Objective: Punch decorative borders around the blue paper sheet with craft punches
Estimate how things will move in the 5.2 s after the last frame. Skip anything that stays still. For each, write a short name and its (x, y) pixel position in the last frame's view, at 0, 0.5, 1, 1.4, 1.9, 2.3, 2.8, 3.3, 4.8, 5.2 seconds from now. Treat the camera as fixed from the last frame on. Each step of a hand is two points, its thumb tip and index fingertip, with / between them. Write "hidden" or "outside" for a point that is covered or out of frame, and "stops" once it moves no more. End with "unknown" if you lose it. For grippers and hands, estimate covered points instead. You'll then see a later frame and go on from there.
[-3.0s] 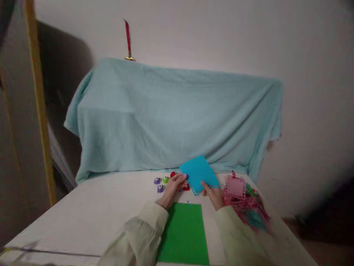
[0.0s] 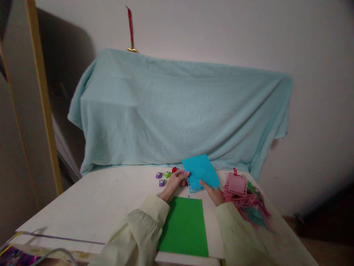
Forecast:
blue paper sheet: (200, 173) (200, 174) (200, 172) (201, 173) (201, 173) (203, 173) (203, 173) (204, 170) stops
purple craft punch: (187, 174) (186, 175) (185, 175) (186, 175) (186, 175) (188, 175) (188, 174) (186, 173) (180, 172) (181, 172)
left hand: (189, 173)/(188, 175) (189, 173)/(187, 173) (188, 172)/(186, 173) (189, 172)/(188, 174) (189, 173)/(188, 173) (190, 173)/(189, 173) (189, 173)/(189, 172) (187, 171)/(188, 172) (178, 167)/(183, 174) (182, 169)/(183, 166)

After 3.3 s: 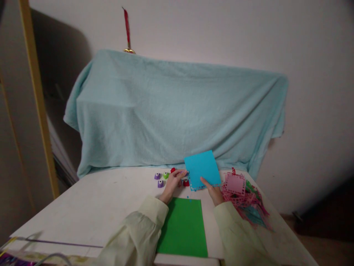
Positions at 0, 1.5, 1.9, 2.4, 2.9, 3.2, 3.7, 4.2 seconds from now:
blue paper sheet: (202, 170) (205, 170) (205, 169) (203, 169) (201, 170) (199, 168) (195, 165) (194, 164)
left hand: (186, 171)/(187, 172) (177, 167)/(182, 175) (181, 170)/(181, 166) (181, 170)/(181, 174) (189, 175)/(187, 175) (187, 174)/(186, 178) (183, 171)/(183, 172) (183, 171)/(182, 172)
right hand: (203, 178)/(207, 170) (205, 177)/(209, 169) (205, 177)/(210, 168) (204, 178)/(210, 167) (203, 179)/(208, 167) (203, 178)/(203, 171) (204, 177)/(203, 180) (208, 175)/(207, 176)

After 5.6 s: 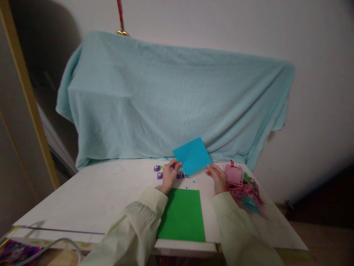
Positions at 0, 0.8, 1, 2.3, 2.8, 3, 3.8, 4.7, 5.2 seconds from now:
blue paper sheet: (192, 157) (193, 156) (197, 157) (196, 156) (194, 154) (195, 155) (209, 153) (210, 152) (200, 156)
purple craft punch: hidden hidden hidden (179, 171) (183, 172) (184, 172) (191, 173) (191, 178) (190, 180)
left hand: (181, 164)/(181, 166) (182, 163)/(182, 166) (184, 164)/(185, 166) (189, 168)/(188, 173) (187, 166)/(190, 174) (188, 167)/(190, 175) (195, 179)/(195, 173) (193, 179)/(196, 175) (190, 168)/(190, 174)
right hand: (210, 166)/(209, 165) (201, 170)/(199, 172) (198, 172)/(198, 178) (208, 166)/(206, 168) (207, 166)/(204, 167) (202, 169)/(199, 172) (207, 167)/(204, 169) (207, 166)/(205, 168) (202, 171)/(201, 174)

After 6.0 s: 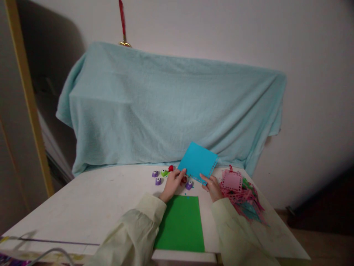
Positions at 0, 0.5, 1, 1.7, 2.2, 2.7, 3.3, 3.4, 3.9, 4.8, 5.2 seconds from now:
blue paper sheet: (198, 163) (199, 162) (199, 162) (199, 162) (200, 161) (205, 160) (205, 161) (205, 161) (205, 159) (203, 160) (202, 161)
lime green craft punch: (171, 174) (172, 173) (172, 173) (177, 166) (180, 169) (187, 173) (186, 172) (185, 171) (183, 170) (186, 171) (186, 172)
left hand: (184, 171)/(185, 179) (169, 175)/(168, 164) (174, 175)/(174, 169) (180, 169)/(178, 164) (183, 169)/(184, 165) (191, 179)/(189, 170) (190, 179)/(188, 171) (189, 176)/(187, 170) (187, 174)/(184, 168) (189, 177)/(187, 170) (189, 177)/(186, 171)

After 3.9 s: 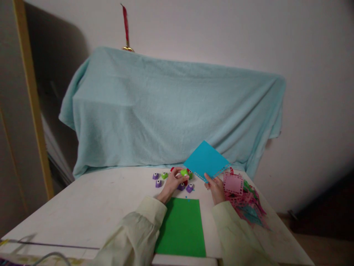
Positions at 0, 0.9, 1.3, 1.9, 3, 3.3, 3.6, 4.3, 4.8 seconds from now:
blue paper sheet: (206, 161) (204, 162) (203, 163) (198, 167) (197, 170) (197, 173) (196, 173) (197, 168) (199, 167)
left hand: (188, 177)/(185, 170) (190, 180)/(188, 172) (190, 180)/(187, 173) (188, 175)/(187, 177) (189, 176)/(188, 176) (189, 177)/(188, 176) (189, 176)/(186, 178) stops
right hand: (206, 175)/(207, 177) (204, 176)/(205, 177) (204, 177)/(204, 177) (199, 180)/(202, 186) (199, 180)/(201, 184) (199, 180)/(202, 185) (198, 181)/(203, 186) (198, 182)/(200, 185) (200, 179)/(202, 185)

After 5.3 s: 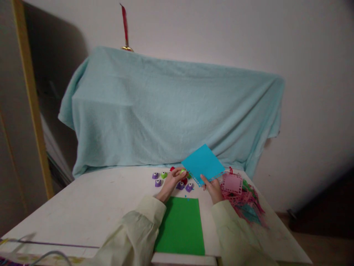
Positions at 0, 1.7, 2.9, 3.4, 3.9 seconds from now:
blue paper sheet: (203, 164) (203, 164) (196, 171) stops

